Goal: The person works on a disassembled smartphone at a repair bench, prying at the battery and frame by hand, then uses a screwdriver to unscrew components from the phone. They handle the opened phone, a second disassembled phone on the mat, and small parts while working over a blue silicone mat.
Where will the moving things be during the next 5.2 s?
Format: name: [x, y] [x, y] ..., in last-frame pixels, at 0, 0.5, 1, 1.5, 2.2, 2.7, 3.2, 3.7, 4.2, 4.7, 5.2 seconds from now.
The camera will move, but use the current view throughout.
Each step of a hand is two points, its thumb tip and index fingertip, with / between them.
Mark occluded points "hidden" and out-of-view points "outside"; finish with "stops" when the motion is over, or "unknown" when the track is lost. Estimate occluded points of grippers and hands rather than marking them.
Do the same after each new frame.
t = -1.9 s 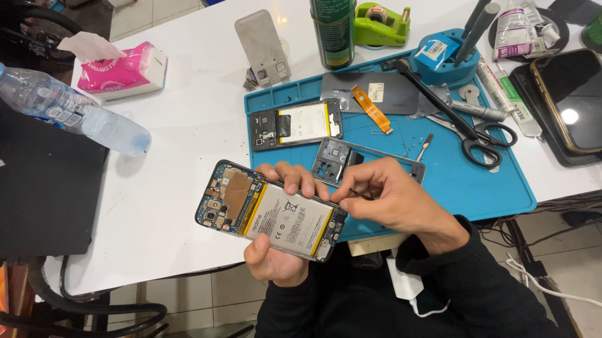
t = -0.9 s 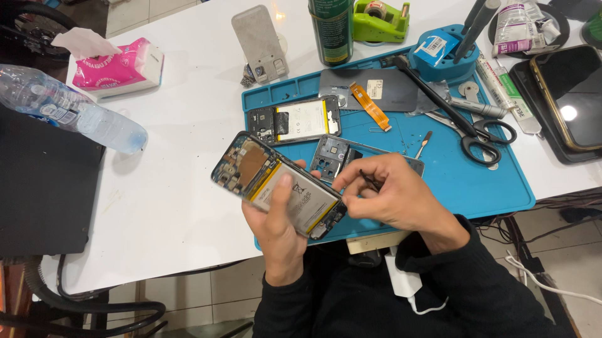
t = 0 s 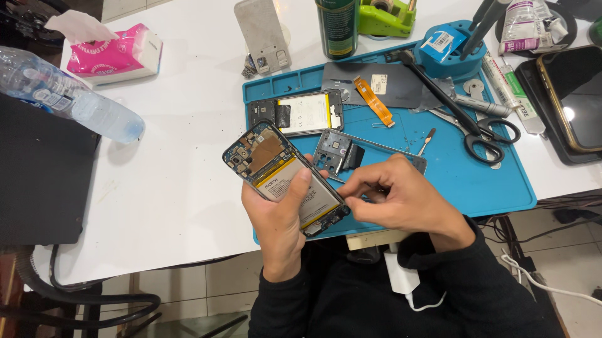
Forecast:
opened Realme phone with copper shield and exposed battery: [285, 178] [284, 177] [285, 172] [288, 173] [300, 178] [309, 180] [319, 185] [324, 187] stops
left hand: [307, 172]/[288, 154] [315, 170]/[248, 150] [321, 173]/[245, 148] [322, 172]/[253, 147] [324, 176]/[270, 151] [331, 177]/[295, 157] [343, 187]/[311, 163] [350, 191]/[318, 166] [345, 186]/[313, 161] [348, 186]/[317, 161] [349, 185]/[319, 165]
right hand: [351, 205]/[342, 199] [348, 204]/[341, 197] [348, 201]/[343, 195] [346, 197]/[347, 195] [343, 184]/[346, 187] [343, 179]/[345, 173] [346, 173]/[343, 166] [352, 172]/[351, 174] [353, 170]/[346, 170] [351, 171]/[349, 173] [354, 169]/[351, 172]

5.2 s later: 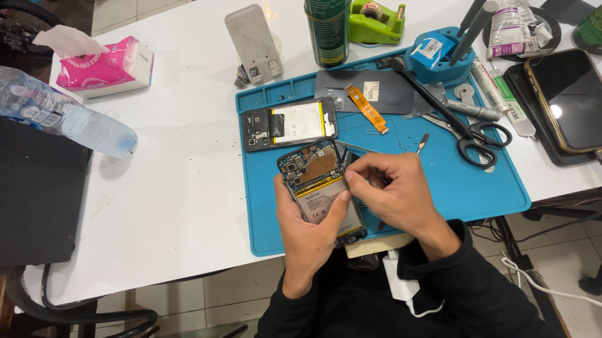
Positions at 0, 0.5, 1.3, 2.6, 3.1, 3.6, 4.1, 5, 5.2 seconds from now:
opened Realme phone with copper shield and exposed battery: [321, 194] [323, 194] [324, 194] [324, 194] [324, 194] [325, 194] [314, 191] [289, 176] [291, 175]
left hand: [346, 192]/[316, 172] [348, 193]/[319, 173] [350, 194]/[320, 173] [352, 193]/[320, 172] [350, 194]/[321, 173] [353, 196]/[322, 173] [334, 188]/[299, 166] [334, 196]/[253, 164] [336, 199]/[257, 165]
right hand: [350, 175]/[347, 178] [348, 174]/[347, 175] [350, 173]/[350, 180] [355, 170]/[355, 182] [354, 171]/[356, 184] [354, 171]/[358, 185] [358, 164]/[354, 166] [356, 197]/[348, 194] [357, 197]/[350, 195]

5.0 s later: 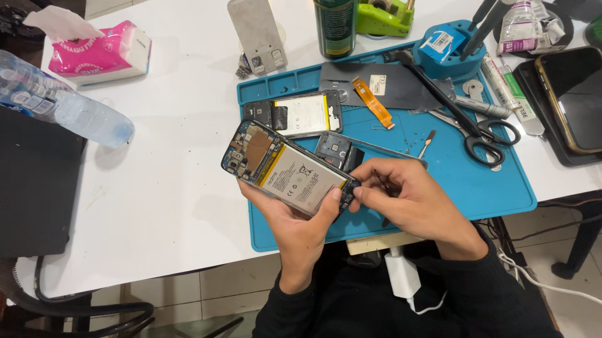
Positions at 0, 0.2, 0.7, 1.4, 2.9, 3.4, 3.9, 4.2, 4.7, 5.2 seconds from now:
opened Realme phone with copper shield and exposed battery: [290, 170] [291, 169] [295, 170] [295, 169] [276, 168] [275, 168] [282, 165] [285, 165] [289, 164] [295, 163]
small black phone component: hidden hidden hidden hidden [377, 159] [383, 174] [351, 177] [344, 178] [350, 172] [355, 180]
left hand: [335, 192]/[253, 157] [337, 195]/[256, 158] [339, 194]/[253, 156] [337, 194]/[249, 156] [327, 192]/[231, 166] [306, 187]/[224, 166] [308, 189]/[232, 162] [310, 188]/[234, 162] [313, 188]/[239, 163] [319, 189]/[243, 159]
right hand: [357, 193]/[348, 190] [358, 193]/[350, 191] [358, 196]/[348, 192] [356, 199]/[347, 192] [369, 167]/[350, 155] [384, 153]/[365, 151] [369, 182]/[358, 178] [367, 188]/[354, 178] [366, 185]/[358, 169] [362, 194]/[359, 188]

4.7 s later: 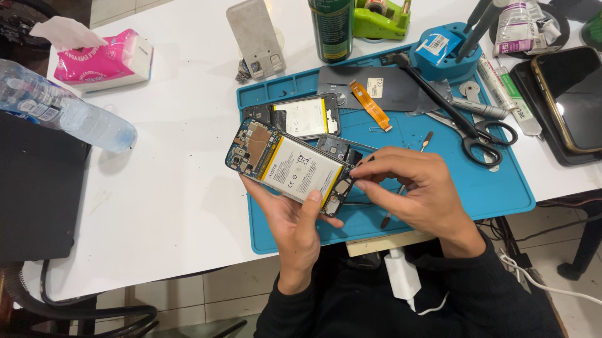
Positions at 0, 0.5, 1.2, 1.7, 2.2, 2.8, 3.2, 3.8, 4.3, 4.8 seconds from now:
opened Realme phone with copper shield and exposed battery: [290, 167] [295, 166] [295, 164] [289, 162] [290, 162] [286, 174] [287, 175] [288, 170] [278, 169] [259, 172]
small black phone component: [350, 174] [354, 182] [349, 176] [351, 163] [351, 168] [352, 172] [352, 172] [351, 166] [334, 160] [311, 151]
thin gray frame side strip: [358, 204] [358, 204] [358, 204] [358, 204] [358, 204] [358, 204] [358, 204] [358, 204] [358, 204] [360, 192]
left hand: [314, 190]/[240, 166] [319, 191]/[244, 162] [326, 196]/[247, 163] [332, 195]/[243, 167] [332, 196]/[240, 167] [334, 198]/[259, 166] [336, 200]/[263, 167] [336, 200]/[267, 163] [324, 190]/[251, 160] [270, 190]/[224, 170]
right hand: [365, 187]/[357, 171] [362, 195]/[358, 190] [345, 192]/[352, 168] [348, 179]/[358, 139] [341, 191]/[342, 146] [345, 191]/[346, 176] [344, 192]/[343, 176] [348, 174]/[344, 180] [376, 166]/[378, 157] [388, 201]/[386, 187]

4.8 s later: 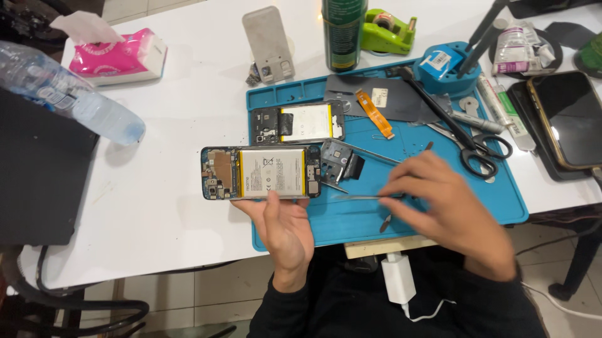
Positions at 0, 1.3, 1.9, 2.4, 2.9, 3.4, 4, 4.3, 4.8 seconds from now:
opened Realme phone with copper shield and exposed battery: [262, 173] [277, 164] [275, 164] [268, 170] [265, 174] [275, 169] [286, 171] [287, 172] [274, 177]
small black phone component: [313, 156] [329, 150] [328, 151] [321, 153] [321, 157] [331, 152] [343, 151] [344, 152] [336, 159]
thin gray frame side strip: [359, 197] [296, 193] [291, 190] [282, 196] [278, 200] [295, 198] [307, 197] [309, 198] [298, 205]
left hand: [271, 191]/[227, 169] [293, 190]/[252, 161] [290, 190]/[249, 163] [284, 192]/[241, 167] [286, 196]/[237, 174] [294, 194]/[295, 181] [293, 197]/[306, 184] [295, 197]/[312, 186] [273, 204]/[300, 191]
right hand: [386, 208]/[385, 194] [330, 210]/[317, 192] [321, 208]/[309, 189] [328, 201]/[332, 180] [333, 193]/[327, 172] [339, 192]/[335, 170] [352, 187]/[343, 166] [352, 187]/[342, 166] [345, 186]/[336, 185]

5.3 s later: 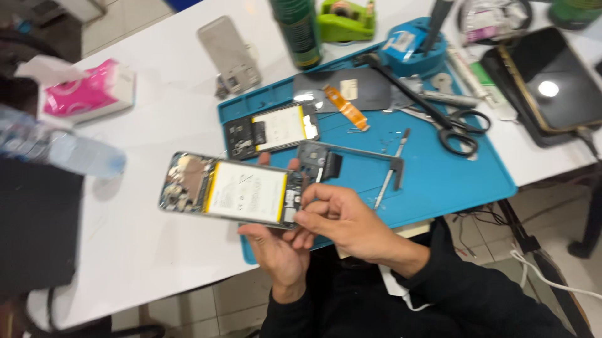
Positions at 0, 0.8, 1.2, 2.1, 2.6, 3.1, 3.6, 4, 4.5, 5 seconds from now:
opened Realme phone with copper shield and exposed battery: [232, 190] [243, 185] [256, 177] [301, 176] stops
gray phone midframe with camera cover: [346, 165] [346, 165] [352, 159] [287, 167] stops
small black phone component: [296, 181] [304, 183] [313, 189] hidden hidden hidden hidden hidden hidden hidden
left hand: [233, 229]/[262, 168] [240, 221]/[250, 166] [244, 214]/[261, 160] [306, 219]/[297, 165] [296, 216]/[296, 163] [295, 213]/[298, 164] [295, 216]/[302, 165] [298, 214]/[313, 172] stops
right hand: [300, 215]/[299, 218] [329, 222]/[325, 212] [374, 153]/[377, 144] [329, 170]/[330, 154] [330, 163]/[332, 149] stops

